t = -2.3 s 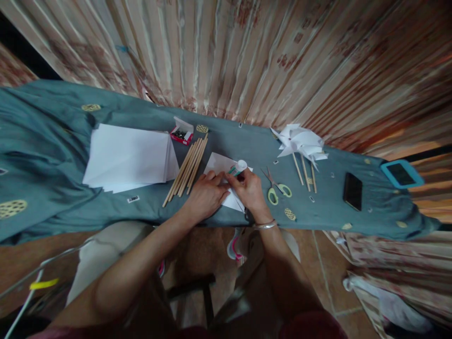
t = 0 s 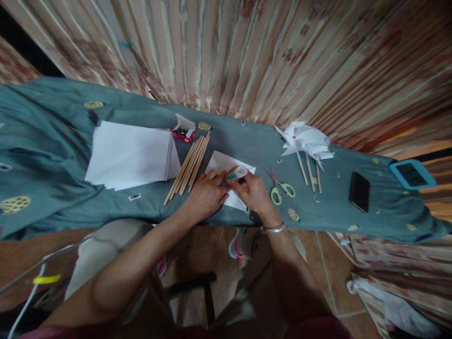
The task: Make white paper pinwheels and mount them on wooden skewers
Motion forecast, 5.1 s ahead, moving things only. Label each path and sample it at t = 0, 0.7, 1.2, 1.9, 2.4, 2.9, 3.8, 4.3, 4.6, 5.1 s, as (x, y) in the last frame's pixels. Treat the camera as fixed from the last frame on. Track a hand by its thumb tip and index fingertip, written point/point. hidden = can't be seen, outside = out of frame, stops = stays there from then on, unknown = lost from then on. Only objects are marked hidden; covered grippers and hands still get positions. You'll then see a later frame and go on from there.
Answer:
green and white glue stick: (237, 173) (238, 173) (238, 170) (236, 168) (234, 169) (234, 171) (238, 170) (265, 160) (257, 163) (241, 169)
left hand: (227, 194)/(232, 187) (228, 194)/(232, 186) (227, 194)/(231, 187) (227, 194)/(234, 185) (227, 193)/(232, 187) (227, 194)/(230, 188) (228, 194)/(232, 186) (226, 191)/(234, 179) (220, 183)/(227, 174) (230, 195)/(233, 187)
right hand: (229, 180)/(229, 175) (230, 178)/(233, 178) (230, 174)/(233, 176) (228, 174)/(231, 173) (226, 175)/(229, 173) (226, 178)/(229, 177) (231, 175)/(233, 175) (266, 154)/(258, 157) (255, 160)/(249, 162) (231, 174)/(231, 170)

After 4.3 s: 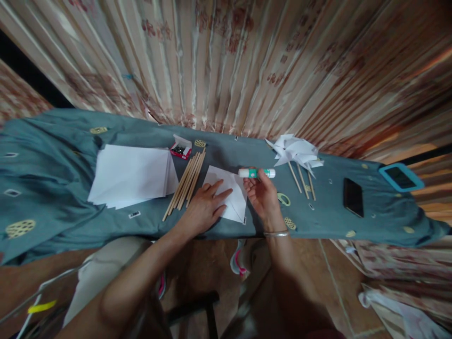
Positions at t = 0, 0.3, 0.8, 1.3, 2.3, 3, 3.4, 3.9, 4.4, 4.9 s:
green and white glue stick: (257, 173) (250, 177) (236, 182) (234, 183) (248, 179) (247, 180) (234, 181) (229, 184) (217, 192) (201, 199)
white glue stick cap: hidden hidden hidden hidden hidden (204, 188) (202, 186) (201, 186) (196, 189) (183, 189)
left hand: (223, 204)/(230, 192) (216, 197)/(223, 187) (227, 208)/(230, 200) (227, 208)/(231, 199) (227, 208)/(230, 200) (204, 190)/(210, 178) (206, 193)/(205, 180) (205, 196)/(205, 180) (197, 193)/(195, 186) (183, 192)/(184, 182)
right hand: (258, 168)/(251, 171) (247, 174)/(243, 175) (227, 188)/(227, 184) (227, 187)/(227, 185) (241, 177)/(240, 184) (243, 181)/(239, 178) (236, 181)/(229, 180) (229, 186)/(228, 183) (225, 192)/(217, 186) (211, 200)/(206, 207)

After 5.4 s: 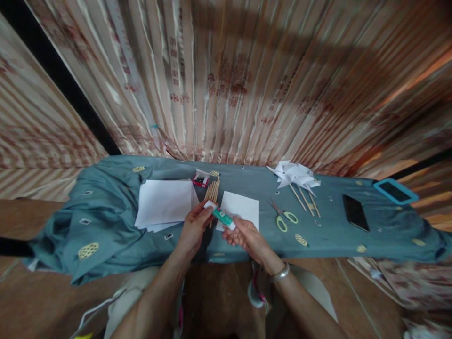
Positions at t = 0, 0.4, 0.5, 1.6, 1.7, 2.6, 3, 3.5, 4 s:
green and white glue stick: (224, 218) (224, 220) (223, 223) (196, 201) (197, 200) (201, 204) stops
white glue stick cap: (210, 205) (212, 206) (212, 207) (196, 189) (197, 189) (204, 192) stops
left hand: (216, 207)/(213, 202) (218, 208)/(215, 202) (218, 209)/(216, 204) (201, 200)/(195, 186) (200, 200)/(195, 186) (244, 236)/(245, 232) (242, 228)/(244, 230) (240, 228)/(243, 226) (240, 229)/(244, 225)
right hand: (232, 218)/(225, 228) (230, 226)/(227, 227) (233, 222)/(222, 234) (235, 218)/(231, 214) (248, 217)/(243, 211) (256, 241)/(254, 220) (255, 234)/(250, 219) (254, 234)/(249, 217) (251, 234)/(245, 221)

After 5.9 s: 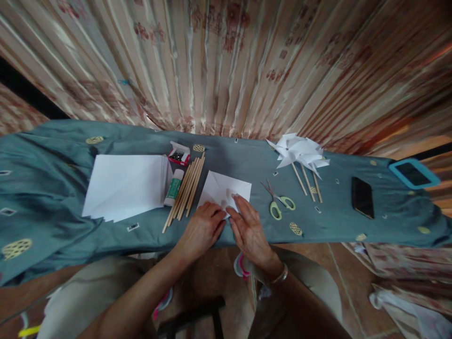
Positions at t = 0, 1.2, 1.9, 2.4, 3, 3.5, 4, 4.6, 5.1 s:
white paper square with diagonal cuts: (225, 197) (224, 197) (228, 201) (236, 211) (238, 214) (235, 205) (232, 203) (231, 209) (231, 209)
left hand: (224, 221)/(227, 217) (223, 221)/(227, 219) (215, 219)/(227, 208) (215, 212)/(225, 205) (212, 206)/(215, 207) (228, 225)/(236, 216) (231, 230)/(234, 228) (216, 231)/(221, 230) (219, 234)/(235, 222)
right hand: (233, 221)/(225, 209) (245, 190)/(241, 177) (259, 196)/(260, 183) (254, 198)/(251, 185) (257, 203)/(254, 190) (260, 206)/(254, 194) (261, 208)/(256, 197) (241, 233)/(234, 223) (236, 219)/(233, 216)

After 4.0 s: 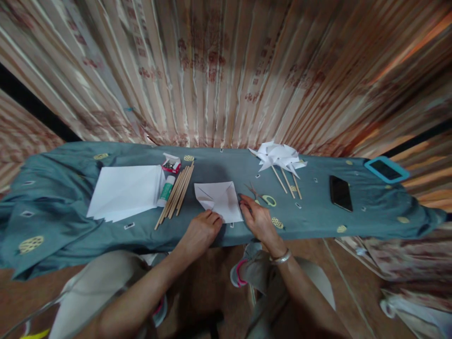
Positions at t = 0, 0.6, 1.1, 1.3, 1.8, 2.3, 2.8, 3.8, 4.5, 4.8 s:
left hand: (218, 227)/(220, 225) (203, 228)/(208, 227) (205, 229)/(218, 217) (206, 230)/(218, 220) (206, 229)/(216, 222) (208, 228)/(215, 224) stops
right hand: (243, 206)/(239, 196) (226, 228)/(218, 219) (220, 216)/(219, 214) (219, 216)/(218, 211) (221, 216)/(219, 213) (224, 218)/(214, 210) (224, 221)/(214, 211) (223, 218)/(211, 210) stops

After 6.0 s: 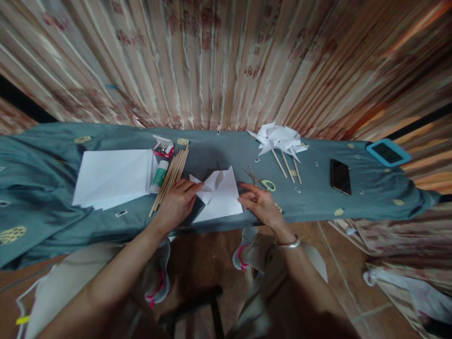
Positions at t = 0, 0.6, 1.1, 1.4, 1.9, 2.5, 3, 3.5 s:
left hand: (194, 193)/(204, 185) (213, 221)/(217, 216) (206, 218)/(212, 217) (195, 210)/(199, 210) (209, 222)/(213, 218) (206, 213)/(209, 211) (206, 206)/(207, 208) (206, 209)/(208, 202)
right hand: (238, 199)/(236, 186) (243, 194)/(237, 184) (242, 193)/(235, 185) (233, 204)/(224, 198) (228, 209)/(220, 206) (228, 210)/(220, 207) (222, 210)/(213, 205) (219, 208)/(211, 205)

